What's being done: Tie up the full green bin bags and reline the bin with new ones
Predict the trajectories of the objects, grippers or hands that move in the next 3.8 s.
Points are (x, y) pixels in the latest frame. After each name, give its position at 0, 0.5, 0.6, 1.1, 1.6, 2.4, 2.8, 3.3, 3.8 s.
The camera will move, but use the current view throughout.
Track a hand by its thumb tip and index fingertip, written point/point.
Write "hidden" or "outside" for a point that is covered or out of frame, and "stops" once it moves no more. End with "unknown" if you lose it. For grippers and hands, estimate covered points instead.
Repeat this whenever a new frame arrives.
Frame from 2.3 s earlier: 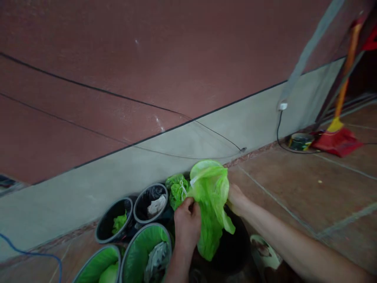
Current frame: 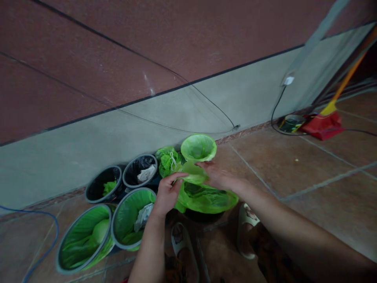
green plastic bin bag: (204, 194) (205, 190) (205, 191) (217, 197) (226, 171) (205, 180) (234, 156) (233, 161) (233, 167)
left hand: (182, 180)/(188, 176) (165, 182)/(169, 175) (163, 182)/(167, 175) (179, 179)/(183, 175) (186, 183)/(188, 183) (162, 184)/(165, 183) (176, 182)/(177, 180) (184, 184)/(187, 182) (185, 185)/(186, 182)
right hand: (203, 181)/(195, 168) (213, 166)/(206, 163) (214, 165)/(207, 163) (191, 181)/(185, 170) (199, 165)/(193, 167) (212, 153)/(208, 151) (192, 179)/(179, 165) (190, 176)/(189, 179) (190, 168)/(186, 169)

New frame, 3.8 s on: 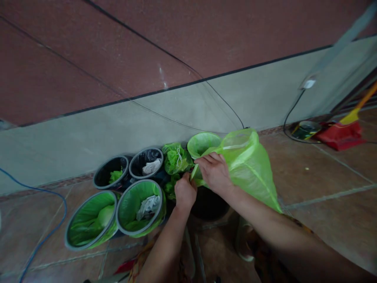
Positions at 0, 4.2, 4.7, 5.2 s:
green plastic bin bag: (243, 167) (203, 191) (204, 189) (201, 187)
left hand: (191, 180)/(192, 177) (181, 188)/(180, 185) (190, 180)/(192, 179) (182, 174)/(184, 175)
right hand: (199, 164)/(195, 164) (208, 173)/(208, 174) (206, 171)/(209, 176) (200, 165)/(203, 169)

